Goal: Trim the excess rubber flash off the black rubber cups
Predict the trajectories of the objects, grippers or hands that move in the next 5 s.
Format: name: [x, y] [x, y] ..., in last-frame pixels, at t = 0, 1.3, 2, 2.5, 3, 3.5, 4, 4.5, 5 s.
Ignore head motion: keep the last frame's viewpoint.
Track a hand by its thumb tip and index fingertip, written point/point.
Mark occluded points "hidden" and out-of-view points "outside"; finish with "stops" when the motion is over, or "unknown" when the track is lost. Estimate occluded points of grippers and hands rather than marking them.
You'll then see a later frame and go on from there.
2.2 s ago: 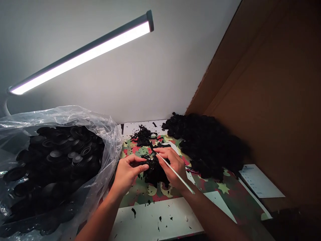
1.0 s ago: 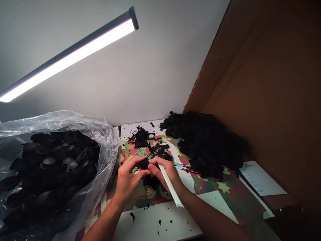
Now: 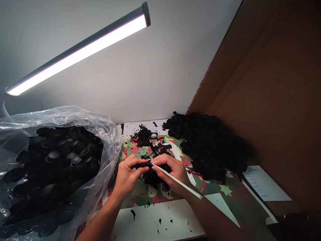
white-handled trimming knife: [176, 180] [174, 182] [172, 178] [185, 164] [179, 182] [180, 180] [173, 181] [179, 176] [194, 197]
black rubber cup: [145, 165] [144, 165] [145, 165] [143, 164] [148, 164] [148, 163] [150, 164] [126, 170] [138, 172]
left hand: [149, 166]/[149, 162] [149, 168]/[148, 168] [150, 169]/[149, 166] [147, 167]/[146, 162] [150, 166]/[148, 161] [148, 165]/[146, 161] [151, 169]/[153, 161] [119, 162]/[127, 162] [132, 168]/[138, 165]
right hand: [155, 166]/[153, 165] [151, 170]/[150, 173] [156, 161]/[151, 162] [161, 153]/[163, 158] [152, 162]/[151, 170] [153, 161]/[151, 171] [158, 157]/[159, 167] [164, 155]/[165, 162] [175, 167]/[159, 162]

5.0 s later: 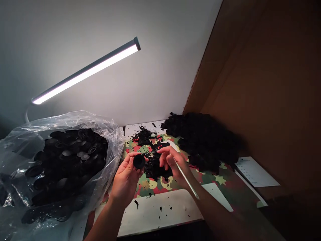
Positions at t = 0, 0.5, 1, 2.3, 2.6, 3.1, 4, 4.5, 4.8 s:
white-handled trimming knife: [186, 179] [180, 190] [176, 193] [164, 167] [168, 168] [179, 156] [169, 168] [176, 171] [177, 173]
black rubber cup: [139, 161] [142, 164] [143, 163] [150, 151] [149, 155] [153, 155] [150, 153] stops
left hand: [134, 157]/[139, 156] [137, 157]/[144, 160] [139, 157]/[144, 159] [153, 154]/[150, 148] [158, 159]/[151, 152] [158, 160]/[154, 154] [155, 158]/[151, 148] [154, 158]/[150, 150] [151, 157]/[149, 151]
right hand: [169, 154]/[157, 154] [154, 174]/[154, 177] [151, 175]/[151, 181] [152, 153]/[151, 153] [150, 153]/[155, 158] [156, 148]/[162, 158] [152, 152]/[154, 157] [154, 153]/[155, 160] [154, 154]/[155, 161]

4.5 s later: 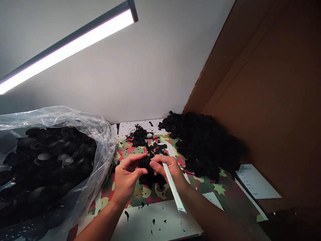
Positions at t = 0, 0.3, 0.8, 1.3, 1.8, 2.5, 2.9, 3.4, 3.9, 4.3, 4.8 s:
white-handled trimming knife: [174, 187] [175, 188] [183, 168] [173, 186] [171, 187] [171, 174] [170, 145] [170, 139] [158, 175] [176, 166] [162, 175]
black rubber cup: [145, 163] [145, 163] [138, 164] [139, 164] [139, 164] [138, 160] [107, 154] [73, 147] stops
black rubber cup: hidden hidden hidden hidden hidden hidden hidden hidden [145, 157] [136, 155] [135, 154]
left hand: [149, 168]/[144, 157] [145, 167]/[143, 158] [141, 163]/[141, 163] [141, 163]/[142, 162] [142, 163]/[143, 163] [139, 161]/[139, 156] [81, 140]/[84, 138] [136, 160]/[141, 157] [142, 156]/[143, 154] [137, 157]/[131, 148] [141, 159]/[132, 149]
right hand: [148, 163]/[149, 169] [149, 164]/[149, 170] [166, 152]/[152, 149] [150, 168]/[149, 171] [150, 168]/[147, 172] [155, 156]/[153, 161] [168, 134]/[166, 136] [170, 134]/[171, 134] [144, 159]/[157, 161] [156, 152]/[146, 151] [145, 161]/[146, 164]

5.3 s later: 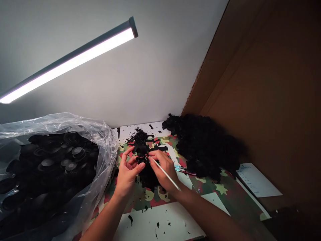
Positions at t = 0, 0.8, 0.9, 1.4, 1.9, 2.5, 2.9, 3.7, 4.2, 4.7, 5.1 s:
white-handled trimming knife: [165, 173] [173, 163] [171, 164] [171, 166] [168, 172] [172, 164] [173, 167] [171, 171] [171, 159] [159, 182] [157, 184]
black rubber cup: [140, 153] [137, 157] [135, 160] [138, 161] [140, 160] [140, 161] [141, 161] [143, 164] [138, 162] [145, 161] [142, 164]
left hand: [144, 162]/[133, 148] [138, 157]/[133, 148] [139, 160]/[134, 151] [141, 159]/[135, 151] [146, 163]/[141, 151] [145, 164]/[139, 157] [140, 159]/[137, 154] [146, 166]/[140, 164] [141, 165]/[132, 166] [143, 164]/[141, 157] [146, 169]/[147, 157]
right hand: [151, 158]/[148, 160] [153, 157]/[156, 162] [151, 158]/[154, 164] [149, 159]/[152, 164] [148, 162]/[150, 166] [153, 154]/[152, 158] [148, 163]/[152, 170] [150, 162]/[152, 167] [159, 154]/[158, 157] [144, 162]/[142, 160] [144, 168]/[146, 168]

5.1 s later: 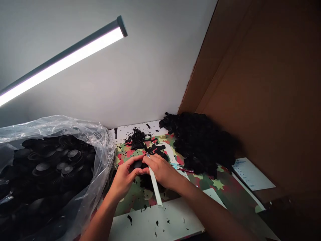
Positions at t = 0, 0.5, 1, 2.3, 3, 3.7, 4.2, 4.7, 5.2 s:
white-handled trimming knife: [155, 183] [161, 186] [152, 197] [171, 184] [160, 180] [157, 186] [154, 194] [155, 183] [157, 186]
black rubber cup: [140, 164] [139, 165] [132, 147] [143, 161] [140, 163] [140, 166] [137, 166] [132, 160] [137, 164]
left hand: [144, 169]/[144, 157] [144, 167]/[144, 165] [131, 143]/[131, 145] [144, 162]/[141, 155] [147, 170]/[140, 149] [148, 170]/[144, 164] [142, 162]/[139, 166] [135, 161]/[133, 152] [144, 165]/[138, 157]
right hand: [142, 168]/[144, 168] [143, 166]/[148, 173] [143, 169]/[144, 178] [148, 159]/[147, 165] [144, 163]/[142, 158] [144, 166]/[147, 170] [144, 171]/[145, 179] [146, 160]/[146, 164] [145, 160]/[141, 160]

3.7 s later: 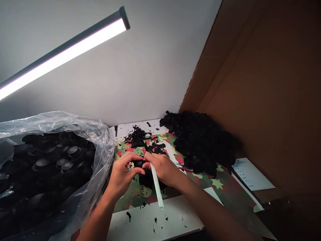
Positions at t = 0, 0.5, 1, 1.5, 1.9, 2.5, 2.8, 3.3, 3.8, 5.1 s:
white-handled trimming knife: [156, 184] [153, 191] [154, 181] [157, 184] [154, 184] [160, 171] [169, 178] [173, 176] [174, 167] [195, 185]
black rubber cup: [140, 163] [136, 164] [132, 157] [137, 162] [138, 162] [137, 161] [139, 160] [142, 160] [75, 157] [141, 164]
left hand: [148, 168]/[144, 162] [141, 160]/[139, 164] [135, 159]/[133, 150] [144, 162]/[138, 154] [144, 166]/[141, 156] [142, 165]/[139, 155] [143, 164]/[139, 155] [143, 163]/[140, 156] [75, 153]/[78, 149] [138, 160]/[137, 156]
right hand: [144, 164]/[147, 168] [144, 168]/[144, 176] [145, 158]/[145, 162] [145, 158]/[140, 158] [145, 160]/[144, 164] [155, 152]/[150, 156] [145, 156]/[145, 163] [146, 158]/[146, 162] [158, 154]/[161, 156] [159, 158]/[151, 154]

